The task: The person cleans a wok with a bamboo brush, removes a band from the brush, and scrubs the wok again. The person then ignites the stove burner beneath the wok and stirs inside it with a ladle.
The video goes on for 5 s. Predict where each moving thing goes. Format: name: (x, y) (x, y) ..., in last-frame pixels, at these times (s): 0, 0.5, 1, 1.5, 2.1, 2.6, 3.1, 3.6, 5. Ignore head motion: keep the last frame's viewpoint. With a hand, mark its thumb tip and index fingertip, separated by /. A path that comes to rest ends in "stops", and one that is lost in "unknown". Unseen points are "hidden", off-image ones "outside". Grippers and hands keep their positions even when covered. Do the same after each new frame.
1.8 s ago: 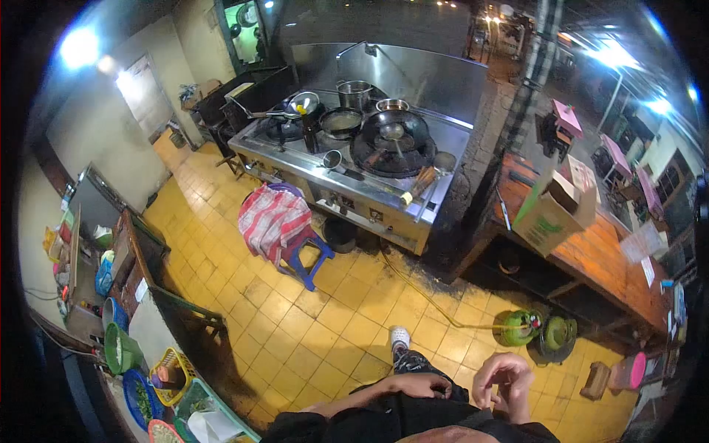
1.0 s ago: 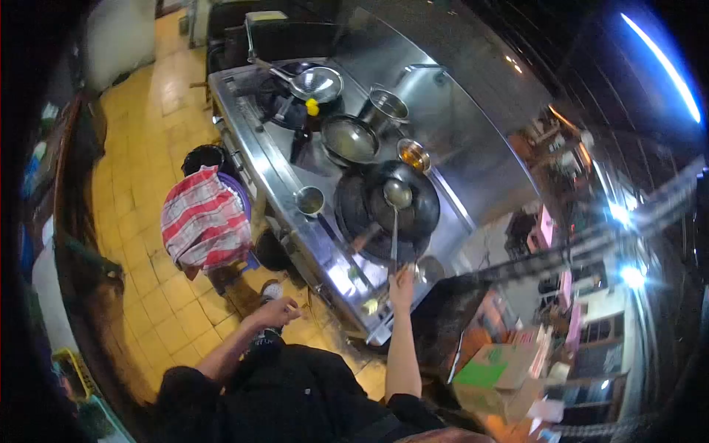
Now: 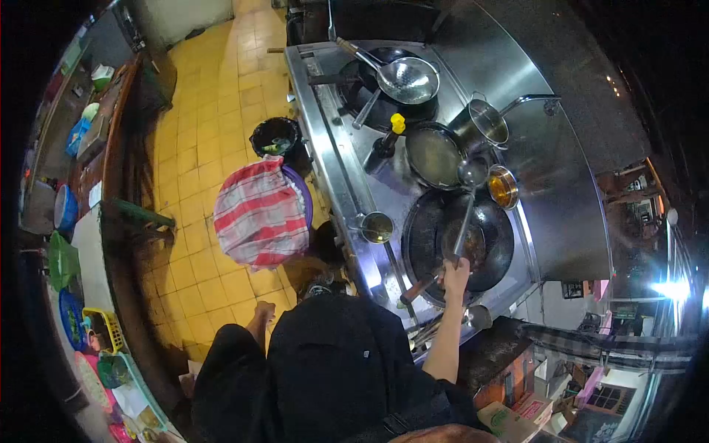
long-handled metal ladle: (468, 210) (449, 210) (476, 276) (474, 340) (458, 341) (465, 330) stops
bamboo wok brush: (427, 331) (427, 331) (427, 331) (427, 331) (427, 331) (437, 328) (487, 274) (493, 255) (484, 216)
left hand: (273, 304)/(275, 307) (336, 285)/(333, 285) (421, 299)/(419, 302) (424, 300)/(421, 299) (423, 301)/(421, 300) (423, 299)/(418, 299) (423, 296)/(419, 297) (423, 294)/(415, 298) (420, 300)/(412, 299)
right hand: (445, 259)/(452, 259) (451, 267)/(448, 261) (441, 327)/(443, 328) (412, 374)/(426, 374) (391, 370)/(402, 371) (409, 338)/(418, 343) (475, 305)/(491, 299) (488, 273)/(487, 275) (481, 214)/(472, 212)

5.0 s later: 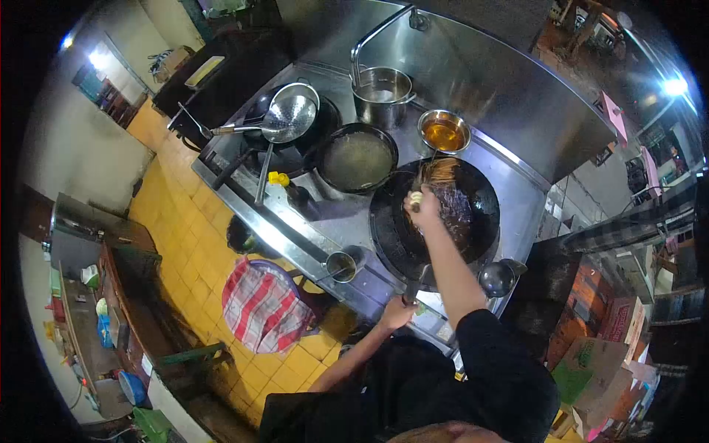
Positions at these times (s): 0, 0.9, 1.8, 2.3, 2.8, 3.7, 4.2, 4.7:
bamboo wok brush: (432, 182) (435, 180) (419, 178) (436, 177) (452, 178) (439, 181) (431, 185) (416, 194)
right hand: (423, 184)/(412, 190) (422, 182)/(412, 188) (408, 181)/(401, 188) (424, 178)/(414, 183) (442, 180)/(427, 182) (430, 179)/(419, 184) (429, 186)/(420, 191) (412, 203)/(407, 210)

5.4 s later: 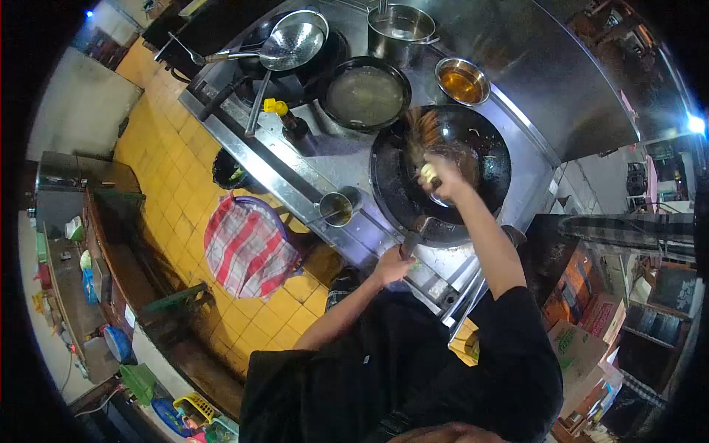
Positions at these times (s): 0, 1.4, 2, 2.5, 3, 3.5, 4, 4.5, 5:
bamboo wok brush: (423, 141) (459, 158) (482, 187) (464, 191) (459, 195) (458, 203) (456, 204) (481, 206) (474, 200)
left hand: (415, 257)/(408, 259) (414, 259)/(407, 259) (414, 250)/(403, 233) (434, 198)/(432, 176) (439, 199)/(437, 193) (437, 203)/(437, 196) (436, 204)/(433, 197) (399, 179)/(396, 174) (441, 203)/(442, 195)
right hand: (428, 151)/(424, 160) (469, 173)/(457, 175) (500, 221)/(482, 216) (489, 237)/(466, 233) (484, 241)/(463, 241) (483, 247)/(461, 248) (480, 247)/(458, 246) (496, 253)/(475, 253) (494, 247)/(475, 248)

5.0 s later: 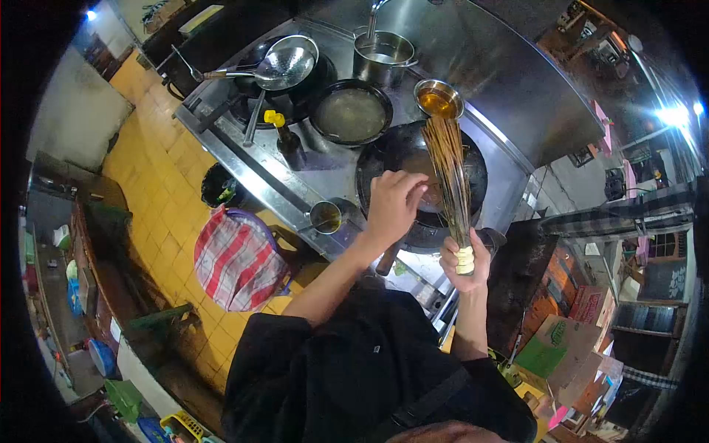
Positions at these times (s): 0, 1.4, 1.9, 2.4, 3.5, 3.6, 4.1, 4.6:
bamboo wok brush: (452, 188) (427, 190) (407, 191) (377, 208) (427, 192) (426, 192) (428, 198) (434, 204)
left hand: (424, 188)/(425, 181) (389, 190)/(388, 184) (300, 248)/(298, 246) (168, 189)/(165, 190) (413, 248)/(409, 225) (409, 249)/(407, 227) (391, 233)/(396, 218) (382, 220)/(385, 213)
right hand: (474, 228)/(457, 229) (449, 229)/(432, 231) (434, 230)/(416, 238) (404, 241)/(390, 245) (438, 237)/(435, 218) (436, 238)/(433, 218) (441, 242)/(434, 223) (457, 247)/(432, 247)

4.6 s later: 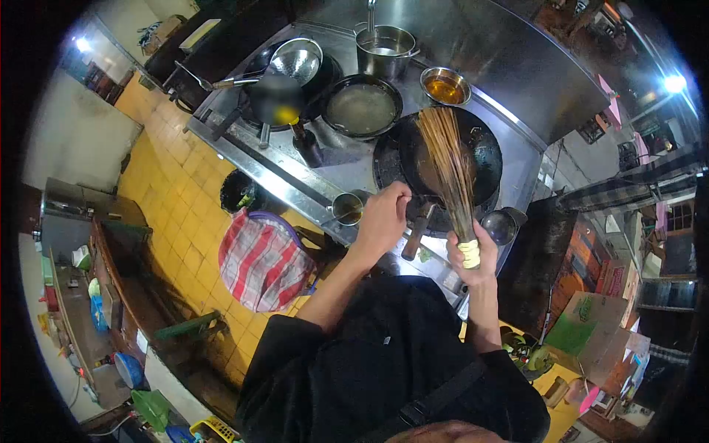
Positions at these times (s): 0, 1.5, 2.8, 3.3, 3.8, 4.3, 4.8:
bamboo wok brush: (452, 181) (442, 182) (471, 179) (447, 174) (435, 168) (438, 171) (427, 170)
left hand: (403, 200)/(405, 193) (426, 204)/(423, 199) (313, 182)/(314, 181) (187, 176)/(169, 173) (397, 209)/(396, 192) (423, 220)/(422, 211) (422, 208)/(420, 195)
right hand: (479, 220)/(455, 222) (474, 222)/(453, 230) (491, 227)/(472, 227) (470, 217)/(453, 217) (461, 214)/(443, 201) (462, 219)/(447, 202) (443, 228)/(454, 199)

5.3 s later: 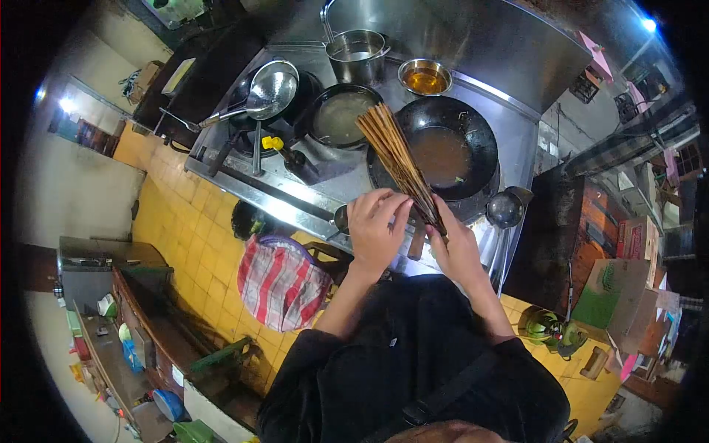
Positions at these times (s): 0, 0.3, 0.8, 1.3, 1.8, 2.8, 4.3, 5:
bamboo wok brush: (401, 167) (399, 171) (413, 168) (407, 165) (388, 176) (389, 176) (400, 192) (399, 194)
left hand: (409, 205)/(405, 197) (398, 199)/(396, 198) (343, 186)/(341, 180) (207, 223)/(200, 218) (384, 194)/(377, 176) (388, 200)/(382, 201) (401, 191)/(398, 176) (389, 187)/(385, 187)
right hand: (430, 229)/(440, 195) (430, 232)/(438, 197) (440, 228)/(450, 196) (434, 229)/(444, 196) (422, 235)/(429, 200) (423, 234)/(430, 200) (450, 228)/(448, 204) (445, 230)/(444, 206)

